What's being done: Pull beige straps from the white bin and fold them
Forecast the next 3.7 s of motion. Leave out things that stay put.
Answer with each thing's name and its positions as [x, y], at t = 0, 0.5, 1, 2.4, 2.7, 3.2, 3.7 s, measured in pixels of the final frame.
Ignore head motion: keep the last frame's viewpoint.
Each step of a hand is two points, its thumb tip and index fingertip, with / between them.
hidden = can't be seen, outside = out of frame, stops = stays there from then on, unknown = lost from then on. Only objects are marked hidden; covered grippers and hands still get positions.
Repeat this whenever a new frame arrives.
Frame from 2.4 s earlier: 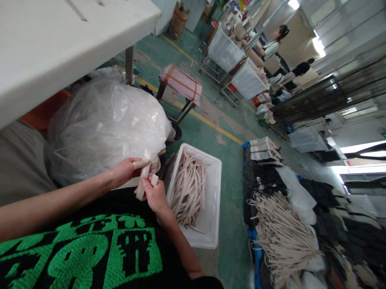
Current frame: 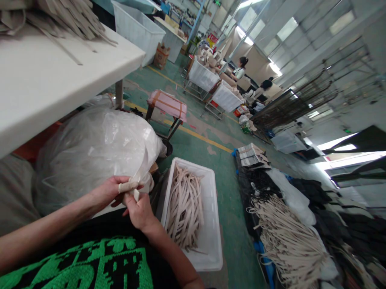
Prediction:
beige strap: [139, 177] [141, 185] [142, 183] [132, 192] [143, 192] [130, 207] [112, 208]
left hand: [141, 188]/[139, 193] [147, 191]/[147, 194] [148, 191]/[149, 193] [140, 178]/[142, 181] [137, 167]/[139, 180] [124, 153]/[127, 152] [117, 158]/[117, 153]
right hand: [121, 192]/[114, 203] [124, 208]/[119, 219] [126, 206]/[117, 218] [137, 187]/[131, 184] [138, 185]/[134, 183] [137, 226]/[146, 225] [131, 189]/[137, 192]

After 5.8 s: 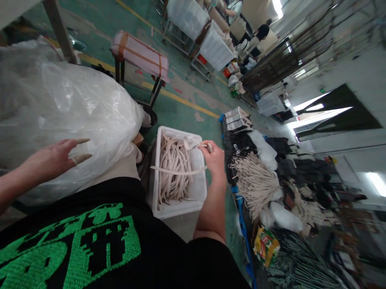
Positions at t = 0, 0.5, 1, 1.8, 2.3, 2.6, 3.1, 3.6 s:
beige strap: [184, 172] [166, 178] hidden hidden hidden hidden hidden hidden
beige strap: hidden hidden hidden [68, 177] [76, 157] [75, 159] [73, 156] [80, 162]
right hand: [199, 147]/[199, 147] [183, 164]/[183, 161] [177, 149]/[173, 151] [61, 140]/[74, 155] [59, 131]/[70, 138] [56, 130]/[69, 139] [74, 166]/[81, 166] [71, 183]/[68, 181]

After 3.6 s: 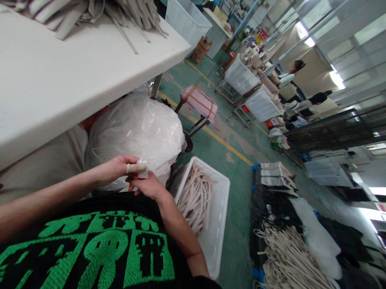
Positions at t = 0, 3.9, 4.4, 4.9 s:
beige strap: [141, 171] [172, 175] [167, 170] [167, 174]
left hand: [148, 169]/[141, 177] [177, 182]/[167, 183] [172, 173]/[166, 171] [172, 173]/[165, 171]
right hand: [126, 184]/[126, 181] [160, 179]/[151, 184] [150, 186]/[142, 192] [151, 190]/[143, 199]

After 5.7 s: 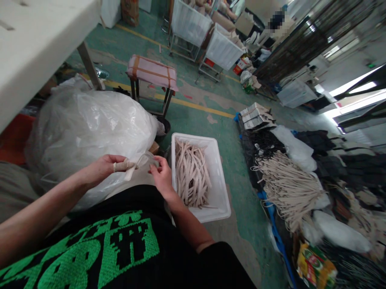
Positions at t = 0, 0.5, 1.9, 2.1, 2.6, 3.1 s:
beige strap: [139, 164] [139, 173] [116, 154] [117, 157] [123, 177] [168, 163]
left hand: [139, 169]/[133, 170] [142, 161]/[142, 176] [120, 158]/[127, 183] [126, 156]/[142, 167] [135, 182]/[131, 193] [143, 183]/[143, 179]
right hand: [149, 162]/[150, 158] [130, 178]/[122, 186] [113, 159]/[115, 173] [112, 166]/[114, 180] [106, 178]/[118, 177] [194, 148]/[192, 152]

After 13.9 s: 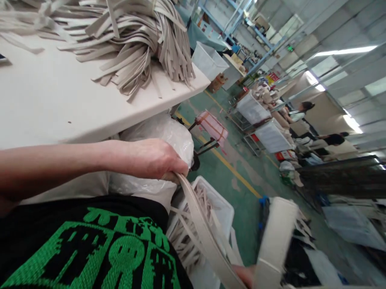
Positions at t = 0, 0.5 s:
bunch of beige straps: [208, 237] [163, 200]
left hand: [176, 181]/[169, 181] [150, 174]/[151, 175]

